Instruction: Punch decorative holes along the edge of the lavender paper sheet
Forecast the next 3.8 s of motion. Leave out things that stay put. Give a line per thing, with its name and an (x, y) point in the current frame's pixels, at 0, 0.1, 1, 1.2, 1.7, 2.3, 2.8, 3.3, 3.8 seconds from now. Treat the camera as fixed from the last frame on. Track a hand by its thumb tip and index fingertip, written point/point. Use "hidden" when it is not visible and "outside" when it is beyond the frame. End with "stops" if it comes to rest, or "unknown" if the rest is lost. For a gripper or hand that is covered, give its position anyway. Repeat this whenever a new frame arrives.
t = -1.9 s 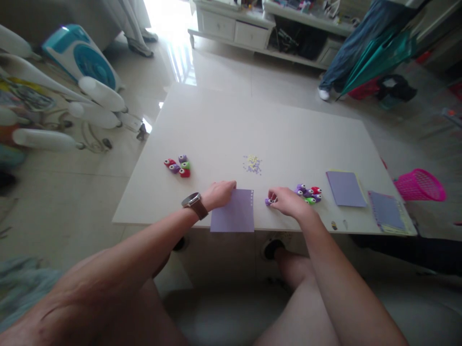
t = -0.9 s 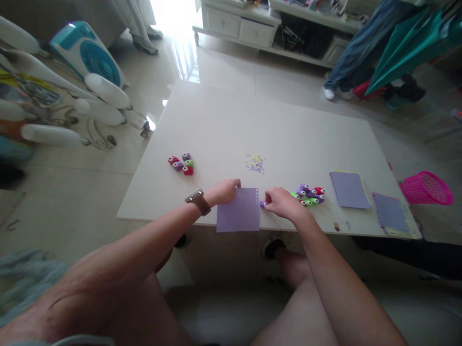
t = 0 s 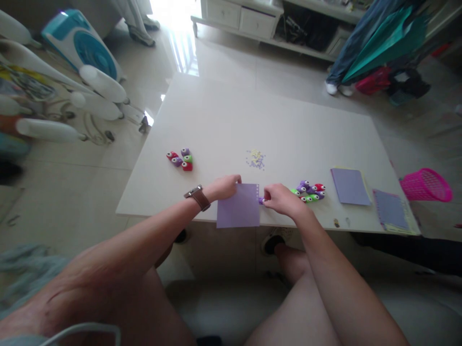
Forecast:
left hand: (232, 188)/(240, 185) (233, 187)/(240, 185) (241, 190)/(243, 184) (245, 199)/(242, 196) (243, 200)/(244, 197) (243, 200)/(244, 197) (243, 200)/(244, 197) (243, 200)/(244, 197) (255, 197)/(244, 197)
right hand: (266, 201)/(265, 202) (266, 201)/(265, 203) (259, 203)/(262, 201) (262, 199)/(268, 199) (257, 205)/(263, 207) stops

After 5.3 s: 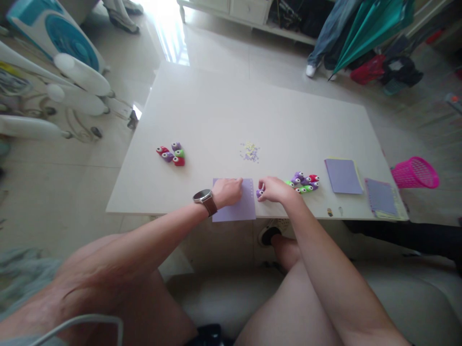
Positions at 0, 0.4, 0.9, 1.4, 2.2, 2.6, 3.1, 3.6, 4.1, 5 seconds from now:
lavender paper sheet: (234, 200) (234, 200) (234, 200) (234, 200) (234, 200) (234, 200) (234, 200) (234, 200) (233, 195) (222, 197)
purple craft punch: (260, 193) (268, 193) (267, 194) (267, 195) (247, 175) (230, 174) (184, 167) stops
purple craft punch: hidden hidden hidden hidden hidden hidden hidden (289, 194) (289, 194) (258, 189)
left hand: (240, 188)/(239, 188) (240, 198)/(237, 190) (237, 197)/(232, 188) (237, 197)/(233, 189) (250, 184)/(253, 174) (233, 183)/(232, 175) (183, 172)/(183, 171) (194, 167)/(195, 160) (225, 194)/(224, 181) (214, 181)/(218, 176)
right hand: (260, 200)/(258, 192) (271, 193)/(267, 192) (266, 196)/(257, 194) (263, 190)/(259, 180) (246, 176)/(254, 172) (242, 174)/(247, 173) (257, 176)/(257, 177) (280, 171)/(275, 170) (294, 195)/(292, 193) (260, 190)/(257, 190)

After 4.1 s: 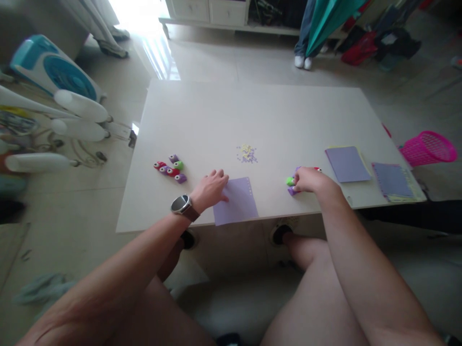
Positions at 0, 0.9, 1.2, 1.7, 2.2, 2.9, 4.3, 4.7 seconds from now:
lavender paper sheet: (235, 201) (225, 204) (225, 206) (227, 201) (227, 199) (228, 198) (226, 202) (226, 202)
purple craft punch: (293, 190) (260, 190) (259, 190) (254, 192) (250, 189) (249, 191) stops
left hand: (228, 199)/(226, 186) (216, 188)/(219, 182) (223, 199)/(222, 183) (220, 186)/(224, 188) (221, 184)/(229, 178) (221, 183)/(229, 177) (237, 200)/(232, 195) (246, 192)/(234, 194)
right hand: (298, 191)/(296, 189) (263, 190)/(260, 190) (261, 191)/(258, 190) (256, 193)/(254, 193) (256, 190)/(251, 191) (253, 192)/(248, 193) (245, 194)/(249, 192) (245, 194)/(251, 190)

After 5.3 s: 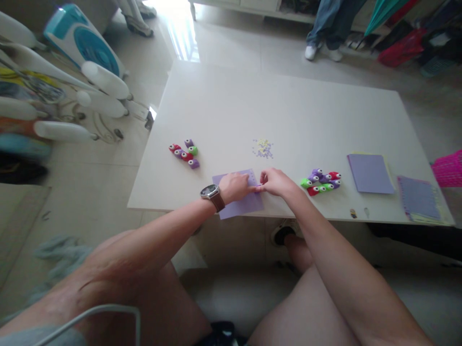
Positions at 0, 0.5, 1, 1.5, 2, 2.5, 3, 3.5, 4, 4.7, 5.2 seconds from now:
purple craft punch: (193, 163) (193, 163) (193, 163) (193, 163) (193, 163) (193, 163) (193, 163) (193, 163) (193, 163) (200, 157) (204, 154)
purple craft punch: (257, 189) (257, 189) (265, 186) (273, 189) (273, 189) (269, 181) (249, 174) (184, 164) (185, 161) (192, 161) (197, 160)
left hand: (264, 186)/(245, 186) (255, 186)/(244, 186) (244, 190)/(243, 187) (244, 190)/(243, 187) (243, 190)/(243, 187) (248, 184)/(250, 181) (254, 180)/(255, 172) (185, 171)/(187, 164) (187, 170)/(182, 167) (198, 163)/(192, 164) (196, 161)/(194, 160)
right hand: (256, 191)/(260, 186) (256, 190)/(261, 188) (269, 187)/(264, 187) (274, 191)/(265, 184) (273, 181)/(265, 166) (272, 184)/(268, 183) (251, 176)/(257, 171) (249, 189)/(247, 186) (250, 191)/(247, 190) (248, 195)/(246, 195) (248, 195)/(246, 196)

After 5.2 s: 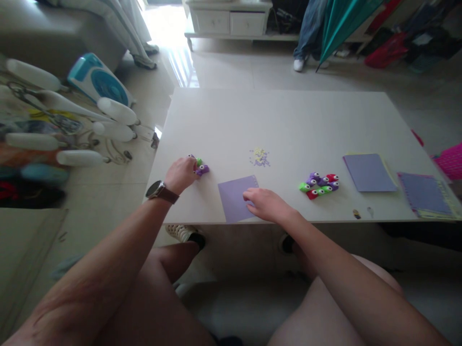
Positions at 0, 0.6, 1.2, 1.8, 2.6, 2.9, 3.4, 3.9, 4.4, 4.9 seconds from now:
green craft punch: (304, 187) hidden hidden (285, 192) (271, 195) (269, 195) (269, 196) (267, 194) stops
left hand: (198, 175)/(196, 174) (222, 185)/(222, 181) (232, 193)/(232, 189) (246, 197)/(244, 191) (238, 197)/(238, 184) (237, 198)/(239, 182) (234, 185)/(240, 186) (236, 182)/(243, 180) (234, 181)/(241, 177) (234, 180)/(241, 177)
right hand: (248, 203)/(246, 204) (279, 186)/(277, 184) (294, 188)/(288, 184) (290, 192)/(280, 189) (275, 195)/(270, 195) (273, 196)/(269, 195) stops

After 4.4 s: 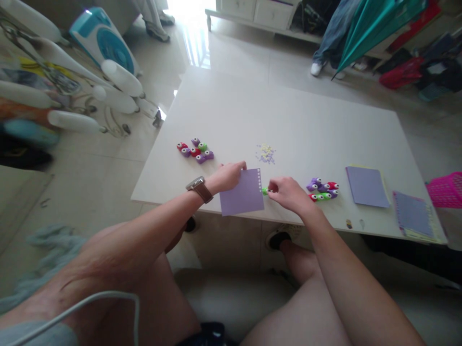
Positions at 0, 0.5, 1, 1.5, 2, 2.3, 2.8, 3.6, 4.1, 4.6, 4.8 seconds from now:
left hand: (237, 174)/(245, 171) (238, 172)/(245, 170) (237, 173)/(244, 170) (237, 173)/(244, 170) (237, 172)/(245, 170) (238, 173)/(245, 171) (243, 176)/(247, 169) (249, 197)/(248, 191) (249, 198)/(248, 190) (250, 196)/(248, 190) (260, 191)/(248, 189)
right hand: (271, 192)/(270, 193) (272, 191)/(271, 193) (271, 191)/(270, 193) (272, 191)/(271, 193) (271, 191)/(270, 193) (269, 192)/(268, 194) (264, 194)/(266, 197) (266, 195)/(265, 198) (266, 192)/(270, 193) (263, 195)/(267, 195) (263, 195)/(268, 195)

